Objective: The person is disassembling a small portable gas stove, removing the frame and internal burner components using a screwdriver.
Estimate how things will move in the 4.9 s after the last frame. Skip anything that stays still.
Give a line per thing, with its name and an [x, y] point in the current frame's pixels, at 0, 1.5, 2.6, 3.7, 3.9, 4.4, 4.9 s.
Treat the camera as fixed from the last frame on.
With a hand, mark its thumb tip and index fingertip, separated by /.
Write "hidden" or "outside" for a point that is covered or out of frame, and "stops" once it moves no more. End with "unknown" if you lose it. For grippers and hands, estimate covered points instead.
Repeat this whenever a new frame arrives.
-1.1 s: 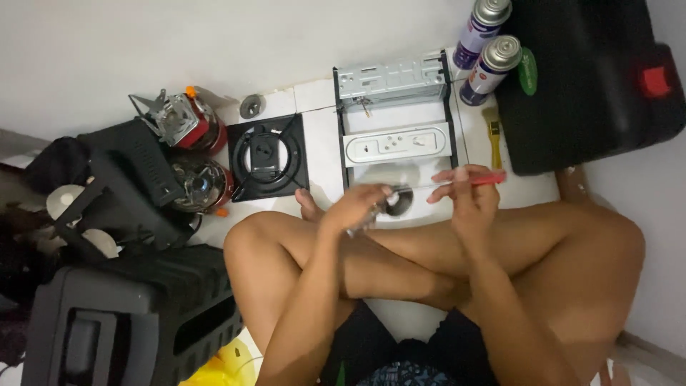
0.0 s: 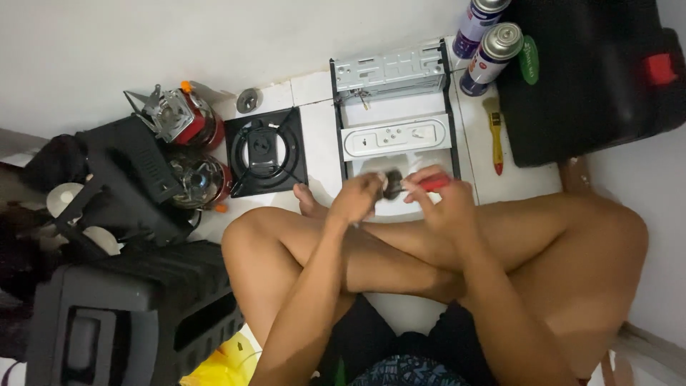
red-handled screwdriver: [420, 187] [381, 224] [491, 178] [457, 176] [450, 177] [448, 180] [445, 181]
metal burner with tube: [386, 189] [372, 166] [341, 157] [295, 95] [297, 92] [285, 95] [269, 100]
left hand: [379, 180]/[381, 183] [352, 165]/[369, 149] [341, 161]/[334, 136] [287, 103]/[275, 103] [297, 99]/[283, 96] [292, 100]/[270, 104] [273, 107]/[258, 105]
right hand: [404, 189]/[408, 184] [369, 233]/[369, 233] [520, 160]/[510, 165] [477, 156]/[469, 165] [471, 158]/[461, 165] [465, 162]/[457, 169] [465, 162]/[455, 170]

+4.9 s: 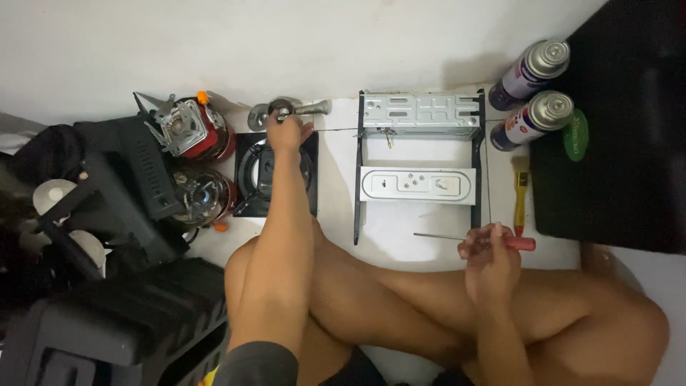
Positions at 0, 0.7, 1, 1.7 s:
red-handled screwdriver: [478, 240] [566, 248] [564, 264] [560, 228]
left hand: [295, 119]/[278, 112] [360, 206]/[350, 187] [353, 216]/[348, 198] [459, 239]/[457, 224]
right hand: [504, 224]/[490, 230] [592, 243]/[580, 247] [575, 246]/[585, 251] [563, 218]/[605, 211]

